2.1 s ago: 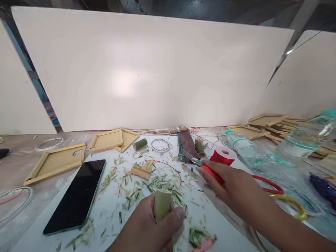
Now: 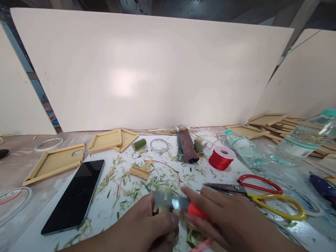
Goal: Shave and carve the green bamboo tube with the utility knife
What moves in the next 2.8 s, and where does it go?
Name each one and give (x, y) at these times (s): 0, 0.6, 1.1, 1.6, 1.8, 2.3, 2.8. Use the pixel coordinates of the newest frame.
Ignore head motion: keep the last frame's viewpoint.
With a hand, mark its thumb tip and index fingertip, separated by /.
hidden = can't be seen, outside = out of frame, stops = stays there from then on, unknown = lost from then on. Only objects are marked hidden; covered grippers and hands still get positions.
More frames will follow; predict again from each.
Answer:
green bamboo tube: (164, 199) (161, 204) (161, 201) (164, 215) (163, 213) (162, 201) (160, 197)
red utility knife: (189, 207) (194, 198) (188, 218) (204, 163) (199, 170) (187, 217) (185, 211)
left hand: (190, 222)/(171, 232) (191, 213)/(173, 215) (182, 224)/(170, 217) (185, 238)/(170, 231) (182, 228)/(170, 224) (173, 222)/(168, 218) (175, 214)/(169, 214)
right hand: (198, 204)/(185, 185) (196, 202)/(185, 193) (186, 230)/(186, 228) (201, 162)/(201, 170) (197, 170)/(199, 182) (181, 220)/(191, 229) (179, 219)/(183, 212)

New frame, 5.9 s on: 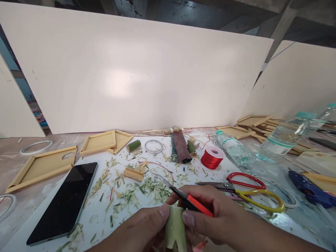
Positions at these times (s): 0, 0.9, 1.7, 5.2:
green bamboo tube: (175, 228) (169, 214) (159, 197) hidden
red utility knife: (187, 198) (188, 193) (181, 212) hidden
left hand: (176, 203)/(192, 237) (191, 223)/(189, 234) (169, 213)/(161, 223) unknown

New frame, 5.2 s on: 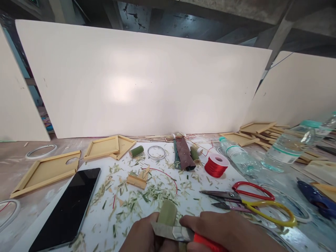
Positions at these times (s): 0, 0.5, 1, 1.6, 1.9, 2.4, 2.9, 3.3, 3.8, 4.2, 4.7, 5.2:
green bamboo tube: hidden hidden (179, 216) (161, 204) (162, 205) (160, 209) (161, 212) (159, 220) (160, 214) (160, 220) (158, 214) (157, 221)
red utility knife: hidden (196, 189) (194, 199) (192, 198) (186, 217) (184, 209) (192, 182) (184, 216) (193, 174) (188, 213) (184, 225) (193, 173)

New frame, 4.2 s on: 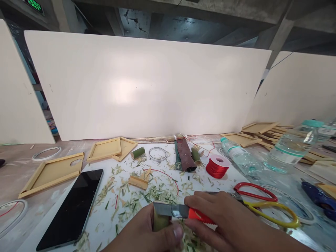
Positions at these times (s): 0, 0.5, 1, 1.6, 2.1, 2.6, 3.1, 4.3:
green bamboo tube: (161, 219) (159, 213) (158, 220) (162, 212) (161, 211) (159, 215) (158, 215) (161, 212)
red utility knife: (188, 213) (186, 225) (193, 173) (194, 197) (183, 224) (188, 201) (184, 211) (186, 228)
left hand: (186, 225)/(181, 229) (194, 230)/(188, 235) (184, 208)/(167, 237) (179, 212)/(174, 224) (186, 214)/(175, 223) (188, 223)/(175, 218) (181, 204)/(173, 226) (184, 224)/(172, 225)
right hand: (183, 214)/(188, 209) (186, 238)/(187, 231) (180, 197)/(183, 193) (194, 202)/(187, 196) (185, 236)/(180, 229) (188, 208)/(185, 207) (184, 212)/(179, 198) (185, 240)/(183, 236)

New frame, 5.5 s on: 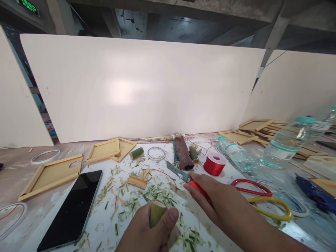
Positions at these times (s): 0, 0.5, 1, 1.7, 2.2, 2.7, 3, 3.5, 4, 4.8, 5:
green bamboo tube: (157, 214) (158, 203) (164, 209) outside outside outside outside outside outside outside outside
red utility knife: (190, 181) (179, 214) (187, 178) outside outside outside outside outside outside outside outside
left hand: (180, 204)/(168, 224) (182, 209)/(173, 223) (182, 213)/(171, 206) outside outside outside unknown
right hand: (187, 188)/(184, 181) (180, 221)/(179, 219) (187, 182)/(185, 184) outside/(201, 222) outside/(198, 248) outside outside outside outside outside/(200, 251) outside

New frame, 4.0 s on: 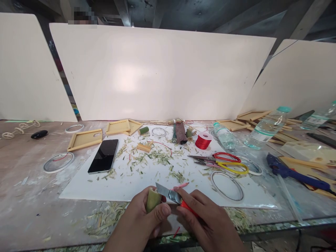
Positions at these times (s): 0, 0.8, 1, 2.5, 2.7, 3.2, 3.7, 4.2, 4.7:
green bamboo tube: (153, 200) (152, 200) (150, 194) (156, 195) (155, 198) (154, 195) (153, 201) (155, 199) (154, 204)
red utility knife: (181, 202) (186, 189) (187, 192) (183, 191) (182, 199) (183, 205) (187, 207) (177, 219) hidden
left hand: (173, 198)/(165, 206) (171, 193)/(162, 205) (163, 192)/(160, 188) (165, 195)/(166, 183) (170, 201)/(168, 200) (166, 197)/(165, 192) (169, 205)/(165, 209) (181, 219)/(165, 204) (178, 204)/(163, 211)
right hand: (182, 207)/(171, 188) (183, 195)/(179, 177) (184, 198)/(180, 180) (182, 197)/(178, 179) (182, 204)/(175, 185) (182, 210)/(174, 191) (184, 212)/(176, 193) (177, 226)/(166, 202) unknown

